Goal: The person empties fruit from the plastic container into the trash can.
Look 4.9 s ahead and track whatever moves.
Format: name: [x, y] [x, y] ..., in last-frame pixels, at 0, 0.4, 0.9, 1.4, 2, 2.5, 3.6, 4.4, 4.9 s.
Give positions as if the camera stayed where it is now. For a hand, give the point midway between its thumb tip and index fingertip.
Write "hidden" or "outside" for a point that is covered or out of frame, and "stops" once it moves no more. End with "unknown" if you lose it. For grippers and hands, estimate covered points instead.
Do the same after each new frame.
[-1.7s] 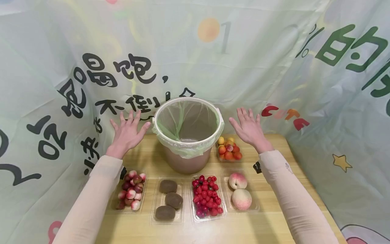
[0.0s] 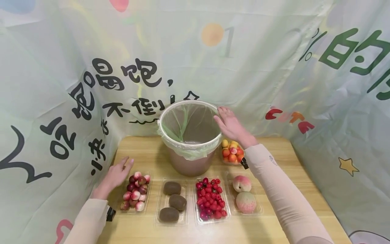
clear plastic container: [135, 193] [135, 193] [135, 193] [135, 193] [132, 183] [132, 161] [142, 119] [171, 109] [182, 109]
bunch of red and white plums: [136, 192] [136, 192] [136, 192] [135, 192] [134, 181] [133, 160] [143, 119] [170, 108] [180, 109]
left hand: [132, 159] [128, 168] [126, 182] [127, 186] [124, 178] [122, 156] [132, 117] [158, 108] [169, 107]

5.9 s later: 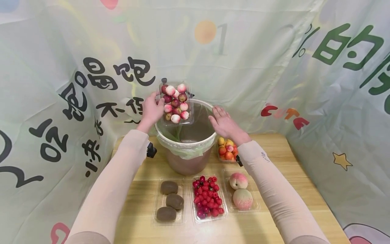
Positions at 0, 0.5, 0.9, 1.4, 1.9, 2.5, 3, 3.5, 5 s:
clear plastic container: [176, 104] [176, 101] [176, 100] [176, 97] [175, 95] [175, 93] [167, 89] [139, 85] [120, 118]
bunch of red and white plums: [175, 103] [176, 102] [177, 101] [176, 115] [175, 107] [185, 140] stops
left hand: [165, 94] [165, 92] [166, 91] [163, 91] [163, 89] [163, 87] [155, 82] [127, 79] [112, 115]

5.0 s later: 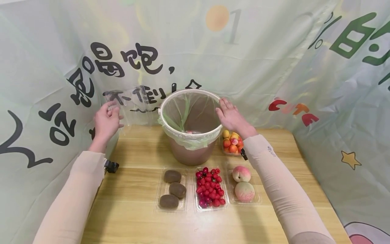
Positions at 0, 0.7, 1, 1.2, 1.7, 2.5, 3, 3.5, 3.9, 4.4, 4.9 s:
clear plastic container: [127, 107] [133, 133] [135, 143] [136, 147] [136, 159] [137, 171] stops
left hand: [118, 103] [124, 126] [125, 136] [126, 142] [129, 153] [130, 165] [130, 165] [129, 165] [127, 163] [130, 155] [152, 165]

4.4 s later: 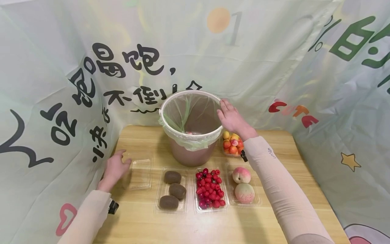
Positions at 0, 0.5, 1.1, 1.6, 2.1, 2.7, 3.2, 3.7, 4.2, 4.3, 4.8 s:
clear plastic container: [172, 190] [172, 190] [172, 190] [172, 190] [172, 191] [172, 192] [170, 189] [171, 183] [172, 174] [170, 172] [167, 162]
bunch of three brown kiwis: [173, 190] [173, 190] [173, 190] [173, 190] [173, 190] [173, 191] [172, 188] [172, 181] [173, 174] [172, 171] [168, 160]
left hand: [130, 155] [152, 165] [162, 174] [162, 179] [163, 182] [165, 186] [164, 185] [163, 177] [163, 167] [162, 164] [158, 153]

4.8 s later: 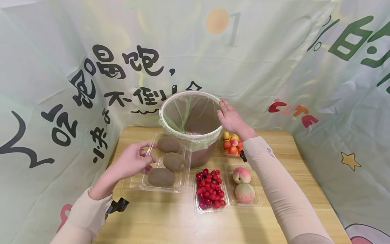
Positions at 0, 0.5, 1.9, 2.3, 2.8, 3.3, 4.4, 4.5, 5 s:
clear plastic container: [166, 163] [168, 142] [182, 98] [187, 99] [186, 96] [185, 94] [183, 90] stops
bunch of three brown kiwis: [168, 161] [169, 141] [182, 99] [186, 99] [185, 96] [183, 100] [180, 104] [180, 103] hidden
left hand: [158, 153] [158, 135] [170, 100] [173, 95] [173, 90] [171, 90] [167, 87] stops

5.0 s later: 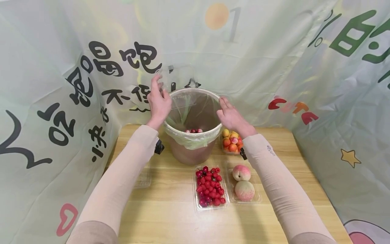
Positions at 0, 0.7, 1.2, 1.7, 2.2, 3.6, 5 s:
clear plastic container: [182, 87] [178, 88] [169, 90] [168, 102] [166, 118] [165, 170] [170, 192]
left hand: [166, 82] [165, 82] [159, 87] [157, 99] [157, 113] [159, 167] [163, 188]

